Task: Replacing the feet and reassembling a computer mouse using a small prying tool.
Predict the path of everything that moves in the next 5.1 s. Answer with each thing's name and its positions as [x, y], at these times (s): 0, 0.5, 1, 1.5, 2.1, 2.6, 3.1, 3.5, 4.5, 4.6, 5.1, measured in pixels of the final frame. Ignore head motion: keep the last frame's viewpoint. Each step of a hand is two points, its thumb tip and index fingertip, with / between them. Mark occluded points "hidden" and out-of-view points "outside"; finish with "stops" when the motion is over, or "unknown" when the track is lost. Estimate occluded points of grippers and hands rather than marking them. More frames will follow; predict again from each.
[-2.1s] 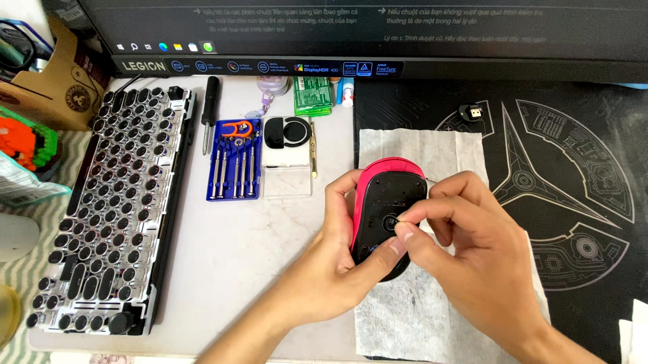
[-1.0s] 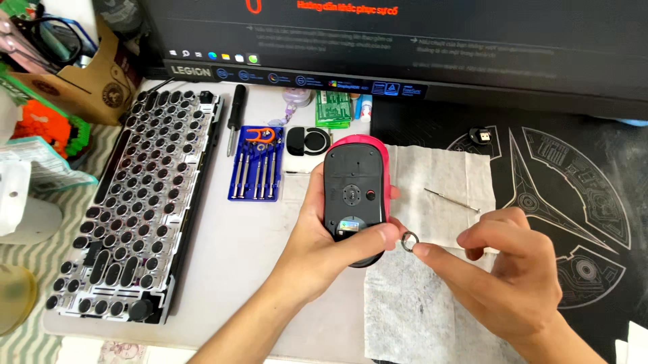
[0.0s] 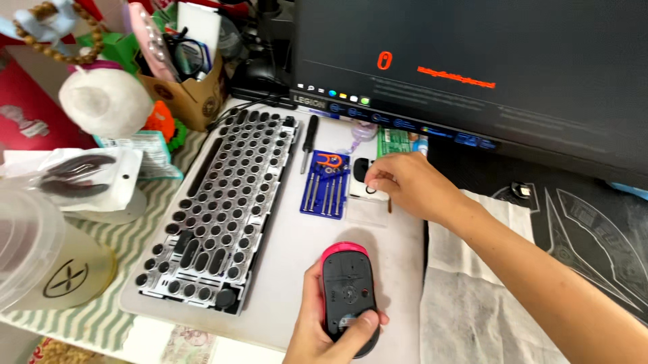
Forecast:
pink and black computer mouse: [348, 296] [347, 296] [351, 296] [431, 277] [473, 239] [441, 222] [433, 218] [430, 220] [435, 224] [437, 226] [404, 198]
left hand: [371, 311]/[347, 258] [371, 314]/[348, 258] [361, 329]/[350, 264] [429, 291]/[433, 243] [470, 255]/[477, 208] [423, 202]/[443, 192] [414, 199]/[435, 193] [411, 201]/[433, 193] [413, 200]/[446, 204] [420, 201]/[442, 198] [390, 179]/[417, 179]
right hand: [374, 180]/[370, 191] [375, 185]/[370, 191] [415, 224]/[386, 194] outside outside [541, 243]/[538, 239] [499, 241]/[495, 237] [505, 241]/[499, 243] [533, 239]/[565, 278] [523, 253]/[552, 277] [534, 240]/[540, 238]

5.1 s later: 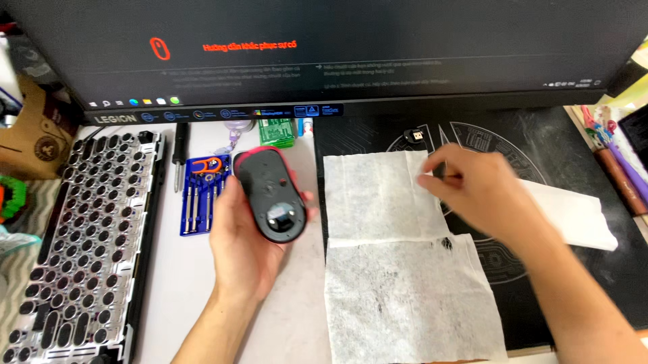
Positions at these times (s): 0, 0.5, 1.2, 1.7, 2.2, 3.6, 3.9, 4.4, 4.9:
pink and black computer mouse: [269, 193] [254, 190] [301, 206] [342, 233] [337, 231] [329, 215] [335, 220] [337, 223] [342, 225]
thin silver precision screwdriver: hidden hidden hidden hidden hidden [414, 194] [393, 211] [392, 214] [384, 215]
left hand: [238, 180]/[284, 166] [215, 178]/[258, 163] [273, 193]/[299, 176] [340, 225]/[342, 204] [336, 225]/[337, 205] [298, 199]/[324, 177] [307, 202]/[332, 181] [308, 203]/[337, 185] [318, 206]/[339, 187]
right hand: [427, 187]/[433, 183] [343, 179]/[331, 167] [369, 214]/[351, 193] [468, 248]/[477, 238] [467, 240]/[474, 240] [399, 200]/[388, 176] [381, 214]/[380, 210] [383, 215]/[381, 213] [378, 217]/[373, 215]

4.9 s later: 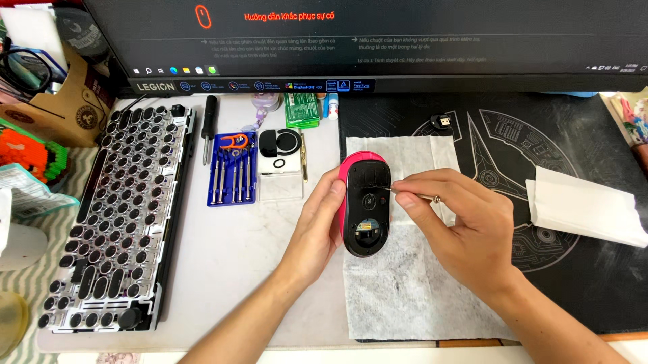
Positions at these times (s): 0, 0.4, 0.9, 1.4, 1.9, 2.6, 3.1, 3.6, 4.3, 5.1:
thin silver precision screwdriver: [408, 193] [407, 193] [410, 191] [415, 193] [416, 187] [416, 190] [412, 189] [412, 193] [409, 190] [421, 234]
left hand: [342, 183]/[362, 166] [343, 183]/[363, 167] [345, 188]/[360, 165] [355, 200]/[372, 185] [356, 195]/[376, 183] [361, 202]/[375, 192] [358, 200]/[374, 188] [363, 202]/[378, 190] [359, 195]/[375, 189] [356, 193]/[379, 192]
right hand: [403, 193]/[398, 190] [400, 192]/[396, 189] [403, 190]/[398, 190] [410, 192]/[400, 195] [408, 193]/[391, 189] [410, 188]/[413, 198] [408, 191]/[409, 194] [415, 187]/[398, 182] [406, 194]/[398, 186] [391, 208]/[387, 200]

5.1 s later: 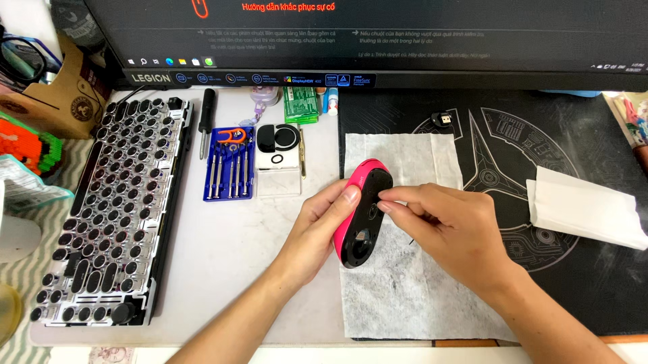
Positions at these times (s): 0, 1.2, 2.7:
pink and black computer mouse: [362, 212] [362, 221] [224, 273]
thin silver precision screwdriver: [419, 232] [427, 212] [311, 229]
left hand: [355, 190]/[378, 189] [363, 201]/[380, 191] [183, 257]/[244, 236]
right hand: [389, 205]/[386, 196] [387, 215]/[391, 219] [286, 212]/[286, 215]

